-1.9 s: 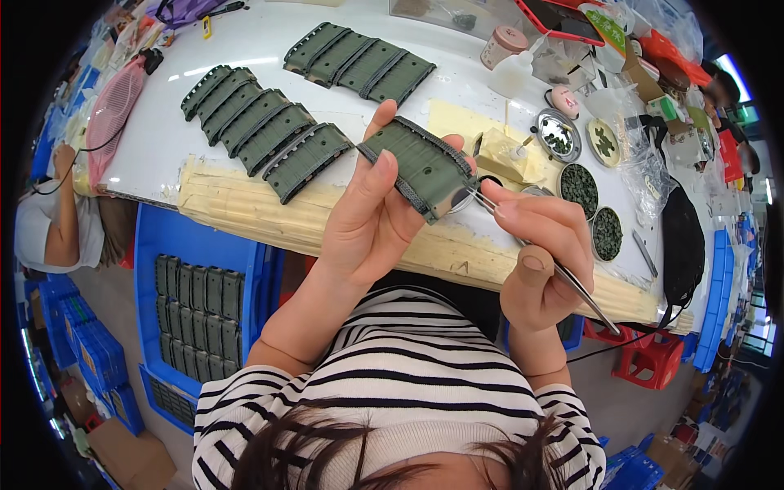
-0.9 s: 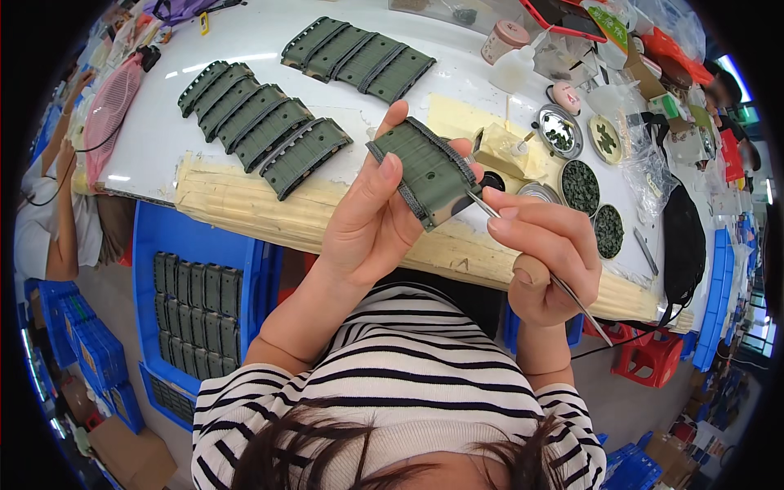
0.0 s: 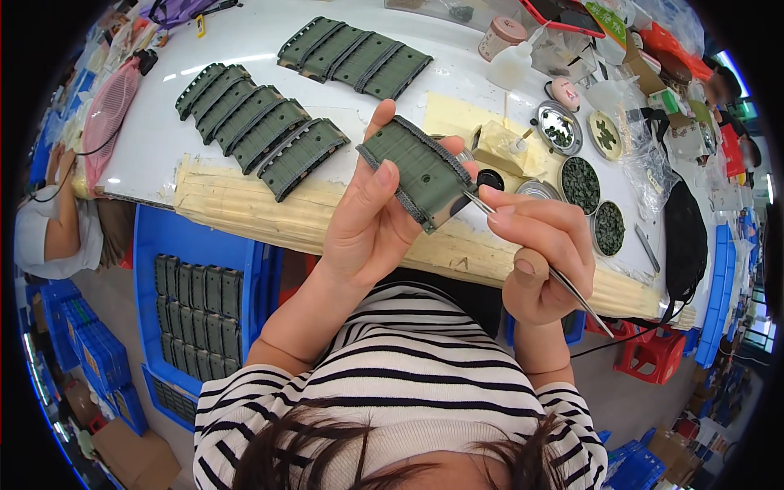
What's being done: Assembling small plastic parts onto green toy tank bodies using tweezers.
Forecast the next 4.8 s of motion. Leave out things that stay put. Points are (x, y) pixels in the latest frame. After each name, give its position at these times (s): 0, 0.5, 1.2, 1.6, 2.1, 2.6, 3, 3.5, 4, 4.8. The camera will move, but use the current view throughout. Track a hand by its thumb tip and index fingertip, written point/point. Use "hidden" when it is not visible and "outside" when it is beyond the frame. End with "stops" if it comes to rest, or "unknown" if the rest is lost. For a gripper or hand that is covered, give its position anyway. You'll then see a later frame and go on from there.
green toy tank body: (416, 174) (408, 149) (357, 157) (365, 162) (401, 181) (436, 214) (440, 217) (445, 215) (395, 180) (398, 173)
metal tweezers: (540, 262) (560, 253) (520, 198) (502, 194) (536, 207) (535, 231) (533, 238) (543, 232) (546, 207) (574, 241)
left hand: (380, 156)/(395, 104) (346, 132)/(424, 139) (356, 154)/(358, 110) (369, 165)/(360, 117) (419, 181)/(427, 176) (429, 175)/(442, 205) (429, 175)/(443, 203) (432, 182)/(455, 174) (401, 174)/(404, 135) (373, 155)/(404, 139)
right hand: (494, 246)/(497, 217) (545, 266)/(523, 211) (477, 190)/(473, 182) (464, 193)/(466, 190) (490, 185)/(481, 182) (482, 218)/(482, 196) (474, 232)/(475, 201) (505, 211)/(494, 196) (514, 194)/(508, 189) (549, 220)/(530, 212)

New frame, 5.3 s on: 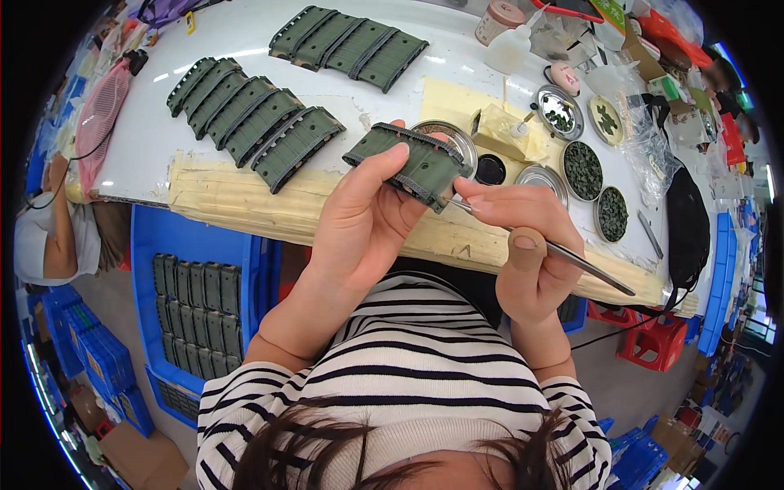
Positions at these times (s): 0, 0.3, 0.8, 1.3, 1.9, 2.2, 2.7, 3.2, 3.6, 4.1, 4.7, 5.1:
green toy tank body: (407, 164) (405, 164) (403, 164) (407, 167) (433, 146) (424, 110) (437, 116) (450, 148) (446, 150) (442, 154) (437, 160) (439, 163)
metal tweezers: (544, 244) (543, 241) (542, 237) (536, 257) (535, 304) (533, 304) (536, 299) (557, 286) (552, 282) (547, 286) stops
left hand: (391, 147)/(413, 128) (389, 149)/(408, 126) (392, 149)/(404, 126) (398, 151)/(413, 126) (358, 113)/(447, 116) (348, 88)/(445, 106) (362, 90)/(450, 113) (372, 98)/(452, 88) (369, 98)/(450, 84) (365, 100)/(442, 81) (361, 114)/(444, 93) (366, 112)/(452, 98)
right hand: (493, 224)/(481, 206) (491, 223)/(480, 205) (508, 219)/(477, 204) (477, 233)/(473, 214) (484, 340)/(494, 250) (481, 336)/(488, 249) (488, 330)/(494, 247) (528, 301)/(523, 222) (494, 262)/(509, 222) (505, 286)/(502, 227) (476, 281)/(494, 230) (476, 289)/(491, 233)

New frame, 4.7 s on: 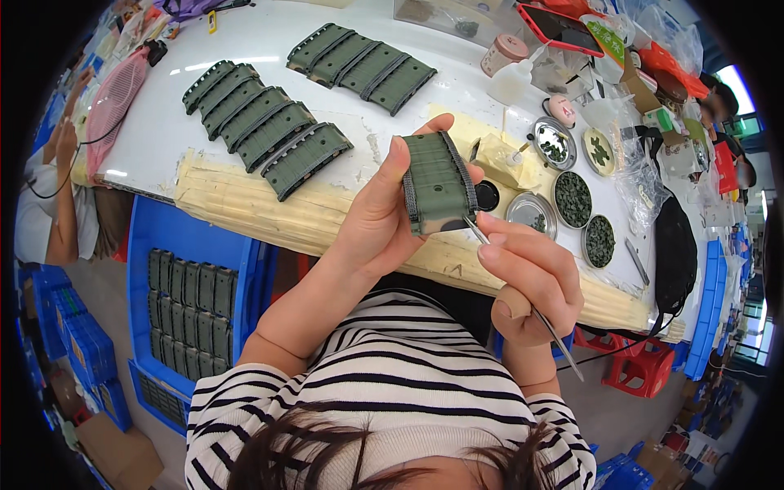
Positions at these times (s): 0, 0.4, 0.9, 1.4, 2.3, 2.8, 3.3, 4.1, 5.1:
green toy tank body: (437, 183) (439, 185) (442, 189) (444, 173) (435, 147) (429, 131) (425, 125) (476, 290) (453, 248)
metal tweezers: (527, 298) (528, 299) (532, 300) (550, 293) (536, 296) (557, 294) (536, 296) (550, 286) (582, 210)
left hand: (372, 135)/(448, 121) (377, 132)/(455, 125) (384, 132)/(462, 129) (379, 131)/(461, 143) unknown
right hand: (467, 294)/(485, 247) (466, 301)/(483, 250) (473, 299)/(490, 253) (513, 321)/(516, 240) (487, 301)/(504, 242) (536, 318)/(531, 242) (506, 315)/(509, 239) (483, 319)/(536, 296) (579, 207)/(580, 200)

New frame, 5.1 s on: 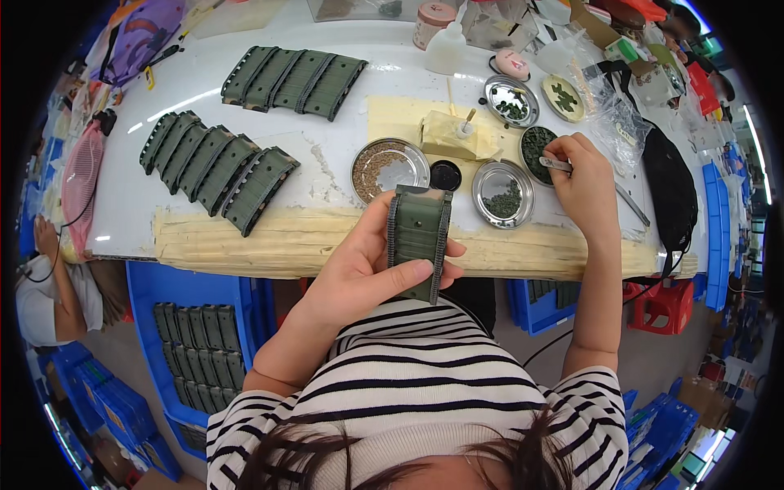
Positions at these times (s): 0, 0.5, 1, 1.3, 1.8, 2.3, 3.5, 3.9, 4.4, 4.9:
metal tweezers: (557, 164) (572, 172) (521, 266) (503, 281) (514, 285) (617, 206) (614, 205) (612, 207) (569, 249) (525, 271)
left hand: (429, 266)/(424, 193) (423, 257)/(412, 194) (427, 269)/(426, 212) (422, 269)/(422, 213) (435, 276)/(433, 219) (432, 266)/(424, 206) unknown
right hand: (554, 161)/(554, 153) (560, 164)/(561, 151) (466, 222)/(471, 203) (474, 227)/(470, 206) (470, 231)/(470, 213) (601, 189)/(603, 183) (591, 191)/(597, 183) (589, 192)/(591, 181) (499, 214)/(506, 202) (456, 224)/(463, 208)

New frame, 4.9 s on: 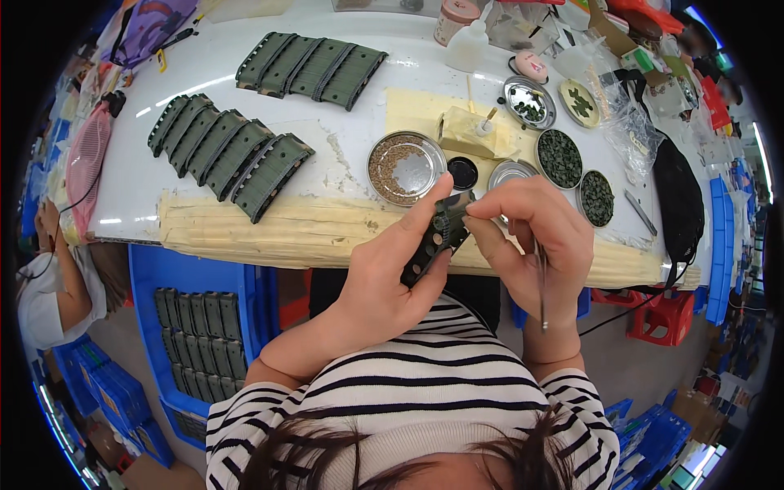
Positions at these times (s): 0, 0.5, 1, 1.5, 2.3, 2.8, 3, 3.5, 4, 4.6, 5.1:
green toy tank body: (439, 236) (432, 239) (437, 233) (429, 217) (436, 237) (445, 245) (445, 246) (434, 232) (428, 232) (416, 230) (422, 219)
metal tweezers: (541, 273) (493, 286) (498, 293) (561, 278) (563, 246) (554, 216) (551, 221) (594, 184) (571, 206) (581, 196) (543, 169)
left hand: (439, 257)/(444, 178) (429, 256)/(441, 171) (428, 256)/(439, 168) (432, 239)/(432, 172) (442, 266)/(446, 199) (442, 270)/(445, 213) (442, 270)/(446, 214) (441, 260)/(442, 192) (371, 191)/(452, 203) (351, 179)/(451, 193) (385, 162)/(455, 178)
right hand: (475, 222)/(484, 206) (466, 219)/(467, 193) (454, 229)/(459, 200) (479, 222)/(500, 191) (590, 274)/(513, 202) (487, 215)/(475, 203) (482, 215)/(473, 206) (588, 174)/(543, 157) (559, 186)/(535, 184) (549, 136)/(542, 131) (510, 122)/(518, 117)

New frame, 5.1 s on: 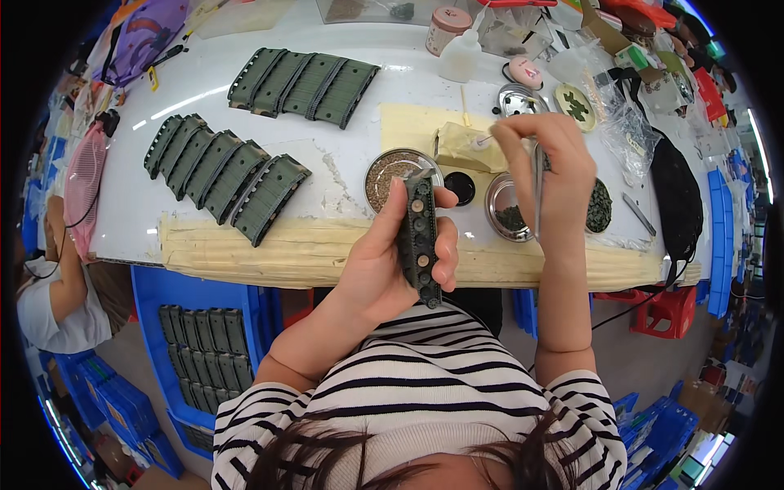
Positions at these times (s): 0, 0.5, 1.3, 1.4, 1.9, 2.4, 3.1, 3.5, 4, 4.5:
green toy tank body: (420, 239) (426, 251) (424, 245) (423, 231) (405, 235) (407, 236) (303, 223) (295, 222) (293, 194) (293, 194)
metal tweezers: (539, 184) (549, 206) (568, 204) (555, 186) (565, 216) (540, 214) (520, 171) (532, 194) (552, 223) (555, 221)
green toy tank body: (270, 198) (270, 198) (270, 198) (270, 198) (270, 198) (270, 198) (270, 198) (270, 198) (256, 186) (258, 176)
thin glue applicator needle: (490, 136) (470, 184) (505, 153) (502, 136) (485, 180) (479, 192) (490, 134) (486, 129) stops
left hand: (381, 182)/(451, 197) (397, 190)/(465, 201) (384, 191)/(461, 192) (371, 191)/(447, 184) (432, 248)/(393, 167) (435, 251)/(392, 167) (322, 236)/(302, 187) (304, 240)/(285, 191) (301, 217)/(286, 196) (302, 218)/(286, 194)
right hand: (505, 136)/(513, 131) (506, 156)/(504, 158) (524, 137)/(524, 140) (519, 129)/(525, 130) (513, 164)/(519, 164) (495, 172)/(495, 173) (496, 128)/(506, 123) (496, 149)/(504, 125) (512, 174)/(519, 150) (525, 183)/(530, 161)

